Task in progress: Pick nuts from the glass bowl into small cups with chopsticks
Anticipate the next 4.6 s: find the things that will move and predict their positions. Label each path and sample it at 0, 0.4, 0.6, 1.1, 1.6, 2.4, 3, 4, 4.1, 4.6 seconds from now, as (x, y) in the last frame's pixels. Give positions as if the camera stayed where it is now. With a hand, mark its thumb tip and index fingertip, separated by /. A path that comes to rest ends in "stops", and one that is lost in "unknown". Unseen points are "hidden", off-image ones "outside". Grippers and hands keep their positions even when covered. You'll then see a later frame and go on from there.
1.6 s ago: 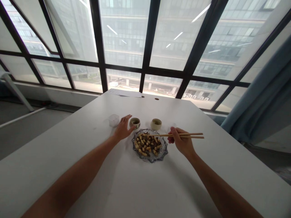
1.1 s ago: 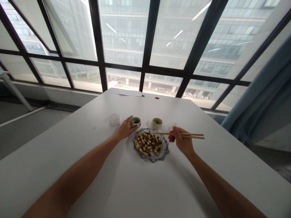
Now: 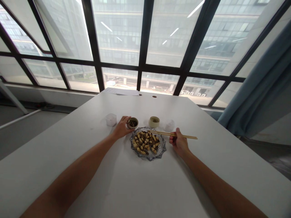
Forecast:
pair of wooden chopsticks: (174, 134) (172, 129) (154, 121) (168, 136) (173, 135) (169, 132) (178, 131) (171, 138) stops
right hand: (178, 126)/(174, 133) (173, 121)/(167, 126) (151, 116)/(150, 123) (161, 127)/(163, 139) (167, 125)/(167, 136) (162, 127)/(162, 134) (181, 121)/(178, 130) (176, 128)/(173, 137) stops

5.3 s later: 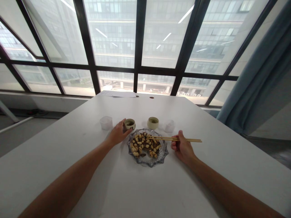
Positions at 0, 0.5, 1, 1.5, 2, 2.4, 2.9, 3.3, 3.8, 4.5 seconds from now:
pair of wooden chopsticks: (175, 139) (177, 135) (157, 119) (169, 133) (169, 130) (167, 128) (169, 128) (165, 130) (171, 125) (174, 121)
right hand: (180, 128)/(175, 138) (183, 126)/(175, 134) (157, 111)/(152, 120) (161, 124)/(166, 138) (160, 121)/(161, 134) (158, 123)/(161, 133) (160, 122)/(162, 131) (156, 125)/(159, 134) (165, 115)/(164, 127) (176, 109)/(171, 120)

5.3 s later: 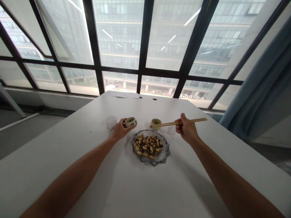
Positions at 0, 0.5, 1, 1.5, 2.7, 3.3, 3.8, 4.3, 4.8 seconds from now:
pair of wooden chopsticks: (178, 123) (177, 126) (161, 124) (174, 137) (175, 143) (167, 142) (170, 146) (173, 147) (182, 140)
left hand: (134, 126)/(129, 120) (135, 131)/(131, 120) (136, 132)/(132, 120) (136, 130)/(132, 120) (135, 130)/(130, 120) stops
right hand: (182, 110)/(177, 122) (180, 118)/(172, 125) (158, 117)/(154, 124) (170, 128)/(169, 137) (184, 133)/(174, 142) (172, 134)/(168, 142) (176, 133)/(172, 144) (177, 135)/(175, 145) (181, 130)/(177, 139)

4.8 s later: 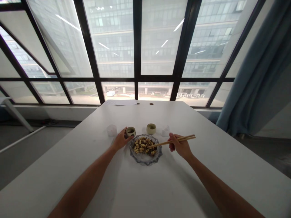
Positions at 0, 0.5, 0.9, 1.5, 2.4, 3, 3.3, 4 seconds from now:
pair of wooden chopsticks: (171, 142) (168, 149) (175, 146) (172, 145) (172, 148) (172, 148) (175, 146) (176, 144)
left hand: (132, 136)/(128, 127) (124, 136)/(123, 127) (119, 133)/(107, 124) (118, 136)/(109, 128) (118, 136)/(111, 128) (118, 136)/(111, 128) (118, 136)/(111, 129) (118, 138)/(112, 130)
right hand: (170, 133)/(168, 141) (164, 144)/(165, 152) (168, 138)/(170, 149) (166, 139)/(167, 147) (164, 141)/(169, 152) (163, 144)/(169, 155) (167, 140)/(171, 150) (170, 136)/(171, 145)

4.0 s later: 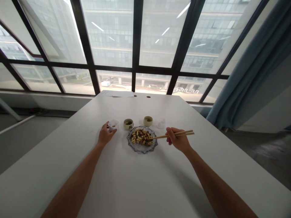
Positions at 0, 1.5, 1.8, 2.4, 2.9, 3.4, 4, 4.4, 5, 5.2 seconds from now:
pair of wooden chopsticks: (170, 136) (169, 137) (170, 137) (171, 138) (168, 144) (170, 135) (176, 131) (176, 131) (167, 129) (165, 129)
left hand: (115, 129)/(109, 121) (116, 129)/(112, 120) (116, 129)/(111, 120) (117, 129)/(111, 121) (117, 128)/(108, 120) (126, 126)/(124, 118) (150, 125)/(145, 115) (148, 126)/(149, 117) (149, 127)/(146, 119) (149, 127)/(146, 119)
right hand: (166, 128)/(166, 137) (174, 130)/(168, 136) (174, 131)/(169, 137) (174, 131)/(169, 136) (167, 140)/(163, 144) (173, 128)/(167, 133) (184, 125)/(175, 129) (182, 126)/(174, 130) (166, 125)/(163, 130) (162, 125)/(161, 129)

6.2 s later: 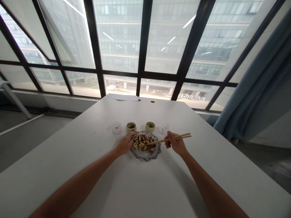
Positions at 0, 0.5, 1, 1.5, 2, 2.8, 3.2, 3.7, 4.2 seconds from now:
left hand: (132, 141)/(138, 134) (125, 133)/(127, 128) (120, 131)/(110, 123) (119, 131)/(113, 125) (121, 132)/(115, 126) (120, 133)/(116, 125) (120, 132)/(114, 124) (125, 130)/(121, 120) (134, 132)/(129, 123)
right hand: (168, 132)/(165, 140) (168, 131)/(167, 137) (164, 135)/(162, 140) (173, 134)/(168, 140) (175, 135)/(170, 140) (176, 135)/(169, 140) (177, 135)/(170, 140) (178, 135)/(171, 139) (169, 139)/(167, 141)

